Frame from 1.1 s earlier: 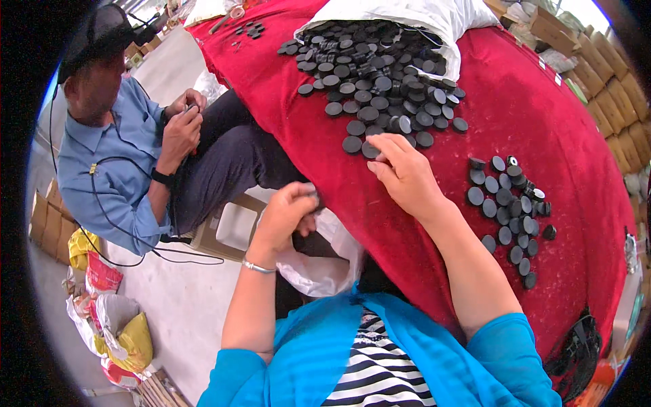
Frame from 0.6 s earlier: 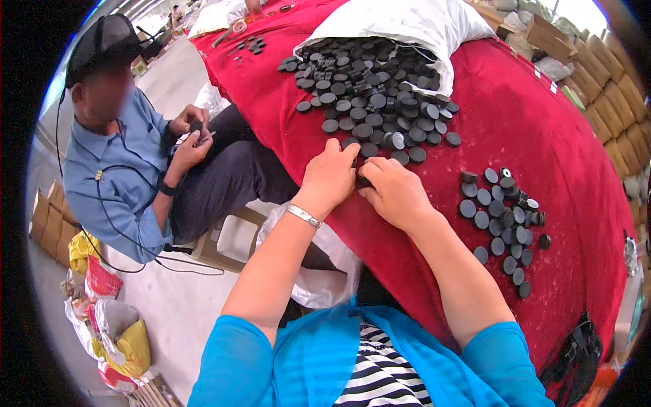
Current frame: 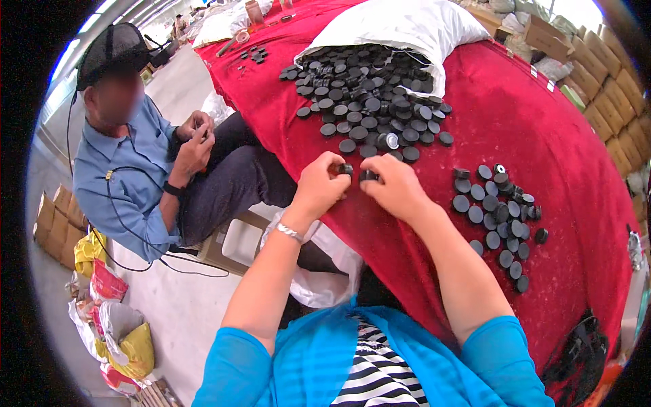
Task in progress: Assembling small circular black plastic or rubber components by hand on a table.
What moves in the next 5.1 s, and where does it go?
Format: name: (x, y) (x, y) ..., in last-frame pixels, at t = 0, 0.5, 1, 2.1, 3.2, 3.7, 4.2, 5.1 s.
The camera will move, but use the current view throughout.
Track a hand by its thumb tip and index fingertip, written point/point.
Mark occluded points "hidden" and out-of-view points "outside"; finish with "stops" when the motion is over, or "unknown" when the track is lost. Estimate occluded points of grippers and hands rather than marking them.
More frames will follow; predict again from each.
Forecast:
black round plastic piece: (345, 169) (338, 177) (337, 186) hidden hidden hidden hidden hidden
black round plastic piece: (368, 175) (353, 173) (344, 178) hidden hidden hidden hidden hidden
black round plastic piece: hidden hidden hidden hidden (374, 106) (381, 113) (441, 144) (462, 173)
left hand: (345, 181)/(342, 164) (341, 185)/(339, 166) (331, 180)/(340, 174) (333, 175)/(321, 162) (350, 162)/(336, 142) (349, 162)/(336, 143) (345, 160)/(332, 140) (343, 160)/(332, 140)
right hand: (367, 184)/(365, 162) (362, 184)/(350, 161) (351, 183)/(344, 170) (358, 187)/(353, 184) (379, 115)/(375, 105) (390, 118)/(387, 106) (448, 159)/(451, 141) (387, 154)/(384, 134)

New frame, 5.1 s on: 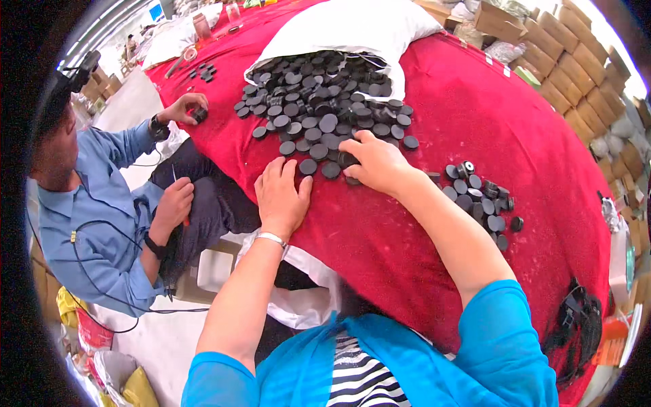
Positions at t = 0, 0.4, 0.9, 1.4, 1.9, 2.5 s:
black round plastic piece: (353, 177) (353, 177) (353, 177) (328, 195) (330, 185) (330, 185)
black round plastic piece: (348, 161) (382, 194) (387, 206) (369, 212) (352, 218) (352, 218)
black round plastic piece: hidden hidden (381, 192) (362, 198) (344, 203) (344, 203)
black round plastic piece: hidden (340, 181) (340, 181) (326, 186) (334, 171) (316, 203)
black round plastic piece: (307, 167) (307, 167) (307, 167) (307, 167) (303, 173) (299, 180)
black round plastic piece: hidden (352, 167) (352, 167) (352, 167) (343, 177) (332, 190)
left hand: (307, 180)/(292, 160) (303, 180)/(291, 162) (302, 180)/(290, 161) (301, 178)/(289, 161) (324, 162)/(313, 143) (308, 192)/(301, 172)
right hand: (352, 168)/(346, 147) (383, 202)/(370, 186) (386, 211)/(378, 175) (337, 204)/(337, 181) (342, 178)/(348, 175) (345, 183)/(334, 174)

